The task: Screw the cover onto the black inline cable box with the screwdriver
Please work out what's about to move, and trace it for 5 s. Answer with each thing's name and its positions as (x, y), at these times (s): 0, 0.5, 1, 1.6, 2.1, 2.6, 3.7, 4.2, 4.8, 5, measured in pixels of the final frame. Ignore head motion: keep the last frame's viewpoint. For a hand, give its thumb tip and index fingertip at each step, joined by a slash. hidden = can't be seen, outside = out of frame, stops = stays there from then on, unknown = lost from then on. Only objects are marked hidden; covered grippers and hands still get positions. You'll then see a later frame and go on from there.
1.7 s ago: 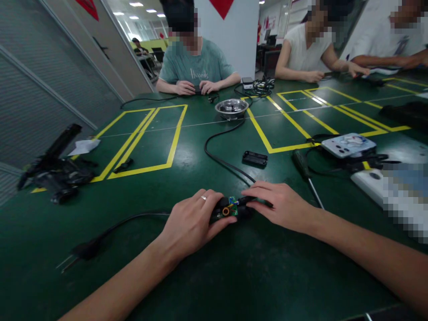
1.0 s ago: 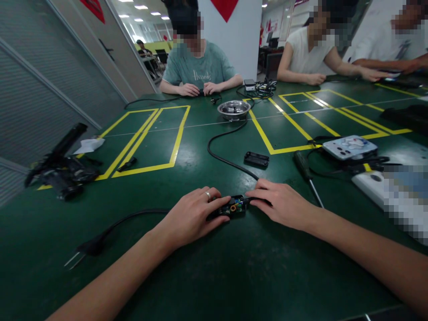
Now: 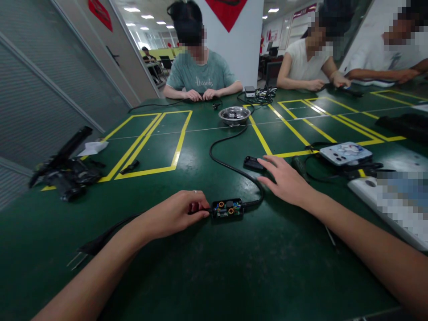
black plastic box cover: (255, 164) (263, 172) (271, 160) (242, 194) (221, 207) (223, 207) (229, 205) stops
green-handled screwdriver: (303, 173) (303, 173) (303, 173) (303, 173) (303, 173) (303, 173) (301, 160) (311, 157) (309, 157) (300, 163)
small black screw: hidden hidden hidden hidden (255, 167) (255, 167) (255, 167) (255, 167) (246, 176) (239, 188)
left hand: (209, 213)/(208, 215) (207, 215)/(204, 216) (208, 215)/(206, 215) (206, 216)/(208, 216) (205, 216)/(207, 217) (205, 196)/(208, 184) (229, 221)/(238, 210) stops
right hand: (259, 181)/(256, 165) (267, 178)/(265, 168) (277, 160)/(283, 148) (248, 204)/(241, 179) (237, 216)/(221, 207) (249, 194)/(246, 181) (299, 145)/(303, 147) (300, 149)/(309, 146) (307, 146)/(310, 148) (300, 152)/(302, 153)

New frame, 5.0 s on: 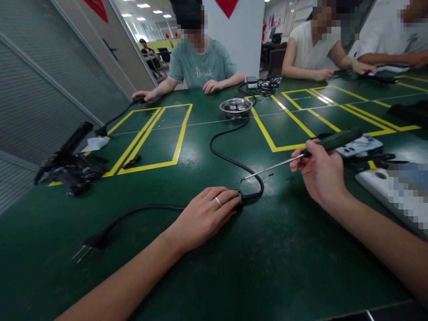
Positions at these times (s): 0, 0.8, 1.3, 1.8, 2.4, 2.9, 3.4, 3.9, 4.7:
green-handled screwdriver: (307, 153) (302, 158) (302, 157) (300, 159) (299, 154) (301, 156) (315, 147) (336, 140) (280, 166)
small black screw: (241, 181) (239, 191) (239, 190) (240, 191) hidden hidden hidden hidden hidden
small black screw: (270, 175) (270, 175) (270, 175) (270, 175) (270, 175) (270, 175) (270, 175) (270, 175) (220, 200)
left hand: (233, 212)/(243, 200) (233, 211)/(241, 199) (233, 211)/(241, 199) (233, 211)/(239, 194) (234, 211)/(238, 195) (234, 211)/(239, 195) (234, 211)/(239, 195) (225, 210)/(227, 194) (216, 189)/(224, 195)
right hand: (306, 142)/(309, 144) (302, 146)/(303, 150) (301, 146)/(302, 150) (300, 147)/(300, 150) (302, 146)/(298, 143) (303, 145)/(296, 145) (320, 132)/(317, 142) (339, 124)/(340, 128) (290, 152)/(281, 159)

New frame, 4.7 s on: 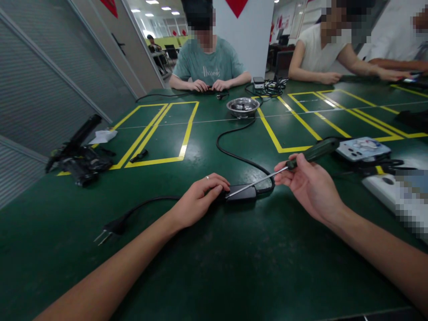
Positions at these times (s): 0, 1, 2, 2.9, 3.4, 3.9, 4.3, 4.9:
green-handled screwdriver: (290, 166) (294, 163) (292, 168) (293, 167) (293, 164) (295, 168) (295, 164) (303, 158)
left hand: (223, 185)/(231, 192) (229, 196)/(229, 199) (232, 206)/(234, 187) (233, 205)/(234, 187) stops
right hand: (300, 152)/(290, 159) (301, 153)/(294, 157) (294, 168)/(293, 160) (297, 162)/(292, 153) (298, 161)/(294, 154) (297, 163)/(300, 151) (299, 159)/(297, 148) (306, 143)/(300, 149)

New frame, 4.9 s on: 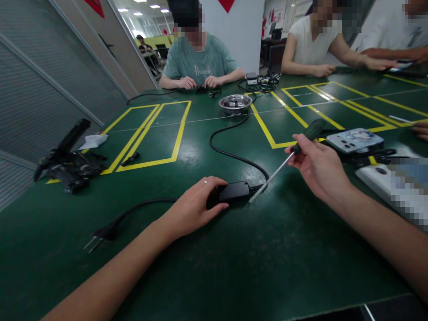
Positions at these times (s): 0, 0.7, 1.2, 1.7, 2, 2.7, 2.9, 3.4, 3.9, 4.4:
black inline cable box base: (233, 194) (166, 166) (165, 162) (166, 166) (166, 166) (160, 162) (160, 163) (160, 165) (161, 166) (167, 167)
black power cable with circuit board: (233, 193) (166, 164) (165, 160) (166, 163) (166, 163) (159, 159) (158, 159) (157, 159) (149, 158) (140, 156)
black plastic box cover: (233, 190) (166, 161) (165, 157) (239, 203) (241, 200) (279, 156) (286, 151) (282, 150) (265, 144) (271, 152)
green-handled screwdriver: (294, 152) (295, 178) (298, 176) (309, 167) stops
left hand: (229, 206)/(229, 185) (172, 170)/(166, 156) (173, 166)/(165, 155) (245, 220)/(240, 198) (244, 223)/(242, 192) (167, 166)/(161, 159) (166, 165)/(163, 161) (168, 166)/(162, 162) (162, 162)/(152, 161) (154, 160)/(145, 156)
right hand: (296, 137)/(291, 143) (281, 160)/(284, 158) (284, 155)/(292, 151) (252, 217)/(243, 188) (255, 204)/(247, 186) (289, 145)/(278, 146) (295, 139)/(286, 142) (294, 135)/(279, 140) (265, 146)/(261, 140) (202, 174)/(195, 164)

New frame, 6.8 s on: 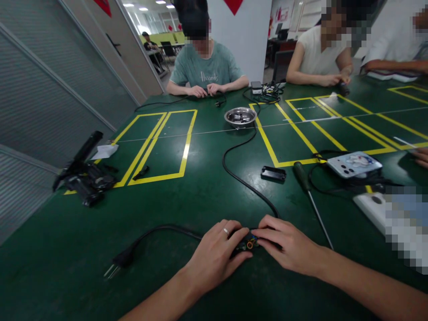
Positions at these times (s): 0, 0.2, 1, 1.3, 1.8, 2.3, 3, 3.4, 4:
black inline cable box base: (244, 245) (243, 243) (241, 240) (243, 239) (241, 239) (236, 232) stops
black power cable with circuit board: (245, 242) (244, 240) (241, 238) (243, 238) (241, 237) (237, 230) stops
black plastic box cover: (273, 174) (273, 174) (273, 174) (273, 174) (271, 175) (273, 179) (283, 171) (281, 189) (260, 221)
left hand: (249, 254)/(251, 231) (246, 252)/(248, 232) (225, 242)/(223, 244) (225, 243)/(223, 245) (232, 251)/(237, 228) (228, 241)/(233, 223) (229, 243)/(233, 221) (219, 232)/(221, 231) (220, 234)/(223, 231)
right hand: (263, 242)/(249, 235) (267, 240)/(259, 235) (268, 240)/(259, 239) (268, 239)/(261, 239) (274, 185)/(268, 176) (278, 185)/(272, 175) (286, 180)/(288, 164) (284, 199)/(290, 175) (264, 234)/(254, 203)

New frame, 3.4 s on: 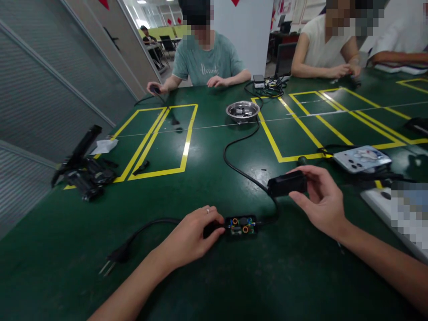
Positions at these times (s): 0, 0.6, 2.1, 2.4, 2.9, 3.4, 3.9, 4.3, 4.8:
black plastic box cover: (287, 184) (264, 217) (242, 222) (243, 222) (242, 223) (242, 223) (246, 220) stops
green-handled screwdriver: (317, 192) (317, 192) (316, 189) (315, 188) (317, 177) (344, 162) (341, 172) (332, 181) (329, 183)
small black screw: (264, 169) (264, 169) (264, 169) (264, 169) (264, 169) (264, 169) (260, 190) (258, 212) (255, 216)
left hand: (221, 229)/(224, 227) (223, 230)/(226, 228) (228, 235)/(234, 213) (226, 234)/(233, 213) (227, 235)/(234, 214) (229, 238)/(237, 218) (247, 254)/(257, 235) (240, 241)/(258, 228) (241, 242)/(258, 229)
right hand: (291, 194)/(297, 170) (269, 230)/(259, 198) (302, 178)/(316, 177) (302, 178)/(315, 180) (319, 159)/(311, 168) (334, 154)/(335, 155) (329, 165)/(331, 165) (325, 172)/(326, 174) (321, 176)/(322, 176)

